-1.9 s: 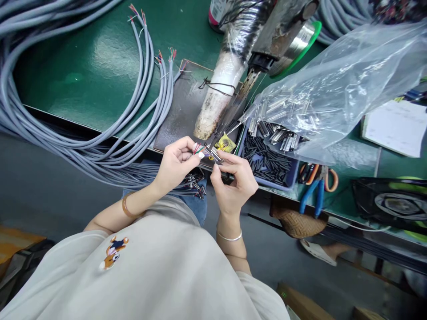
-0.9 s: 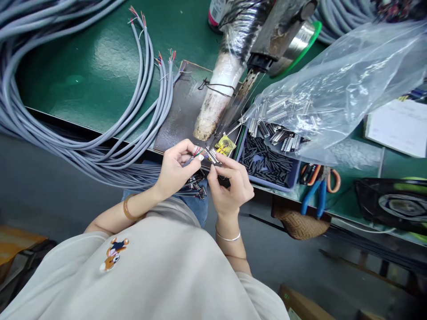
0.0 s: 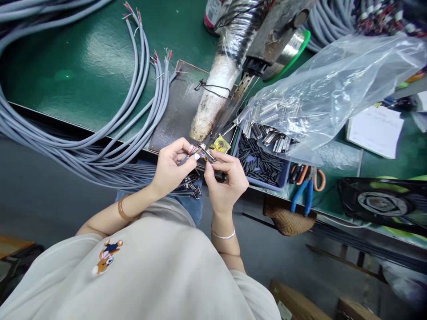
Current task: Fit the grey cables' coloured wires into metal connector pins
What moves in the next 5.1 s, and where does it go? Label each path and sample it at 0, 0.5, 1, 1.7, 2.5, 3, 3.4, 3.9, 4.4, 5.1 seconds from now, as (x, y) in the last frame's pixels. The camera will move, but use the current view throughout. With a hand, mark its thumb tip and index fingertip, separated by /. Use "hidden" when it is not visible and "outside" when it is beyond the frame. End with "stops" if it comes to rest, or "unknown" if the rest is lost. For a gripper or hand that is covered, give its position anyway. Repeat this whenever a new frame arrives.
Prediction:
grey cable with coloured wires: (191, 154) (191, 152) (191, 155) (191, 151) (194, 167) (193, 176) (191, 177) (191, 166) (184, 171) (188, 172)
metal multi-pin connector: (206, 153) (206, 152) (204, 155) (206, 152) (210, 168) (207, 185) (212, 176) (199, 164) (198, 168) (201, 166)
left hand: (200, 159)/(193, 158) (202, 158)/(194, 157) (201, 162)/(192, 159) (202, 157)/(194, 156) (203, 174)/(200, 168) (195, 176)/(192, 172) (196, 181)/(194, 177) (200, 173)/(193, 169) (181, 179)/(182, 177) (190, 177)/(189, 175)
right hand: (207, 164)/(208, 168) (206, 164)/(207, 167) (208, 164)/(209, 169) (206, 161)/(207, 165) (210, 170)/(214, 176) (208, 184)/(206, 191) (214, 177)/(219, 182) (257, 194)/(254, 196) (236, 182)/(244, 179) (202, 185)/(203, 189)

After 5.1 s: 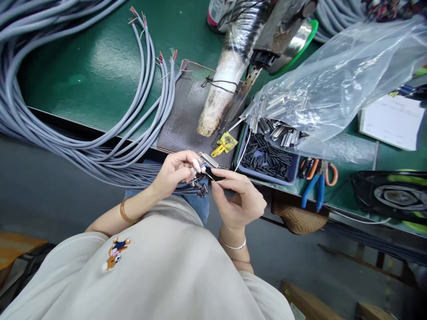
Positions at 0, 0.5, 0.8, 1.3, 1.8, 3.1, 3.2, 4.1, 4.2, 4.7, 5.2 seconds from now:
grey cable with coloured wires: (197, 167) (200, 167) (199, 161) (200, 155) (200, 149) stops
metal multi-pin connector: (209, 161) (211, 164) (212, 161) (211, 151) (213, 146) (213, 145) (212, 145) (212, 144) (213, 144) (211, 148) (210, 146)
left hand: (198, 173)/(198, 171) (213, 171)/(201, 168) (207, 164)/(198, 163) (209, 160)/(199, 158) (210, 154)/(201, 152) (213, 154)/(201, 152) (213, 153)/(201, 151) (211, 152)/(203, 152) (212, 151)/(204, 151) (214, 158)/(203, 155) (207, 156)/(202, 154)
right hand: (211, 180)/(213, 183) (214, 170)/(216, 177) (220, 171)/(221, 173) (215, 166)/(217, 169) (218, 159)/(219, 163) (218, 157)/(218, 160) (218, 157)/(217, 159) (216, 156)/(217, 159) (216, 155)/(216, 158) (217, 158)/(218, 162) (214, 157)/(214, 160)

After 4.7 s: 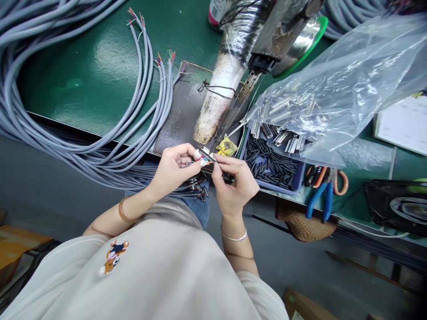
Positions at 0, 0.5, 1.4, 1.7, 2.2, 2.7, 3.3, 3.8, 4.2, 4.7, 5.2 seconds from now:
grey cable with coloured wires: (198, 160) (197, 157) (197, 156) (199, 157) (196, 156) (196, 157) (199, 169) (197, 173) (197, 179) (197, 171) (196, 175)
metal multi-pin connector: (208, 155) (206, 153) (206, 154) (207, 154) (206, 151) (206, 154) (218, 175) (215, 177) (210, 173) (213, 167) (213, 169)
left hand: (210, 166)/(199, 162) (203, 163)/(198, 161) (208, 162)/(197, 160) (210, 162)/(199, 162) (205, 160)/(199, 160) (207, 162)/(198, 161) (206, 175)/(202, 166) (201, 178)/(199, 170) (194, 183)/(201, 190) (202, 173)/(200, 168) (199, 176)/(194, 175)
right hand: (214, 165)/(215, 170) (212, 164)/(211, 168) (209, 166)/(209, 170) (213, 164)/(213, 169) (210, 161)/(210, 164) (209, 166)/(209, 169) (219, 170)/(223, 176) (218, 170)/(223, 177) (211, 172)/(216, 179) (240, 178)/(246, 173) (224, 181)/(227, 182)

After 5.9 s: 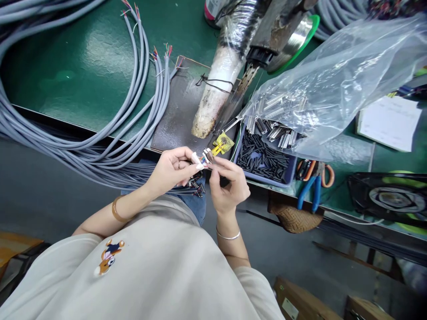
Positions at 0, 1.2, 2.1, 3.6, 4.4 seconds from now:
grey cable with coloured wires: (197, 163) (198, 147) (197, 148) (188, 189) (182, 187)
metal multi-pin connector: (208, 156) (209, 147) (209, 145) (204, 181) (195, 175)
left hand: (207, 167)/(195, 165) (207, 150)/(196, 151) (201, 152)/(202, 157) (184, 179)/(186, 169) (188, 171)/(199, 174)
right hand: (212, 170)/(213, 170) (210, 161)/(210, 163) (210, 158)/(211, 160) (229, 190)/(218, 188) (185, 193)/(184, 198)

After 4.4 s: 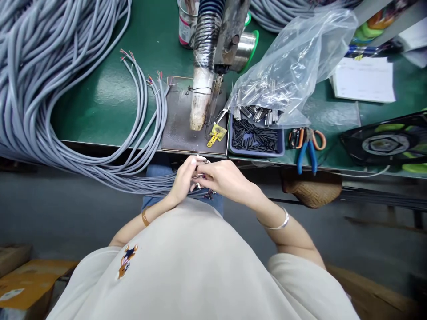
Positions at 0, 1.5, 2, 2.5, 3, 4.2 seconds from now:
grey cable with coloured wires: (194, 174) (210, 172) (208, 166) (206, 169) (206, 169) (203, 158)
metal multi-pin connector: (202, 162) (224, 169) (220, 165) (218, 169) (218, 160) (210, 152)
small black sleeve: hidden (250, 140) (265, 130) (219, 158) hidden hidden
left hand: (196, 159)/(206, 162) (220, 173)/(213, 175) (217, 165)/(211, 166) (215, 170)/(211, 171) (208, 166)/(207, 161) (213, 160)/(205, 161)
right hand: (197, 178)/(198, 182) (252, 140)/(254, 142) (265, 132)/(260, 132) (221, 158)/(220, 163) (217, 162)/(216, 152) (273, 151)/(274, 144)

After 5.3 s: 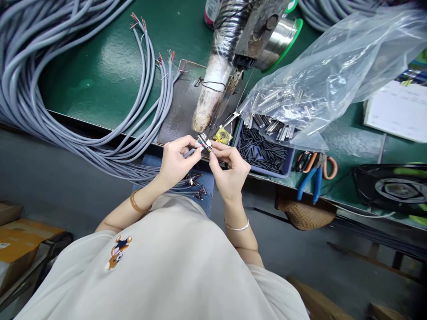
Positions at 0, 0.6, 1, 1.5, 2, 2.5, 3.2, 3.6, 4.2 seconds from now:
grey cable with coloured wires: (194, 149) (194, 146) (193, 146) (194, 146) (194, 146) (194, 144) (195, 152) (196, 169) (158, 173)
metal multi-pin connector: (205, 142) (207, 137) (206, 137) (205, 139) (205, 140) (206, 136) (205, 143) (204, 166) (178, 177)
left hand: (201, 149)/(199, 152) (200, 144)/(200, 147) (200, 144)/(198, 148) (203, 145)/(198, 148) (205, 145)/(197, 148) (200, 144)/(199, 147) (200, 152)/(200, 154) (204, 171)/(199, 172) (149, 157)/(126, 125)
right hand: (210, 154)/(211, 157) (211, 148)/(209, 151) (209, 146)/(209, 150) (207, 146)/(209, 151) (207, 148)/(209, 152) (208, 145)/(210, 150) (211, 154)/(209, 157) (220, 159)/(221, 158) (310, 202)/(347, 202)

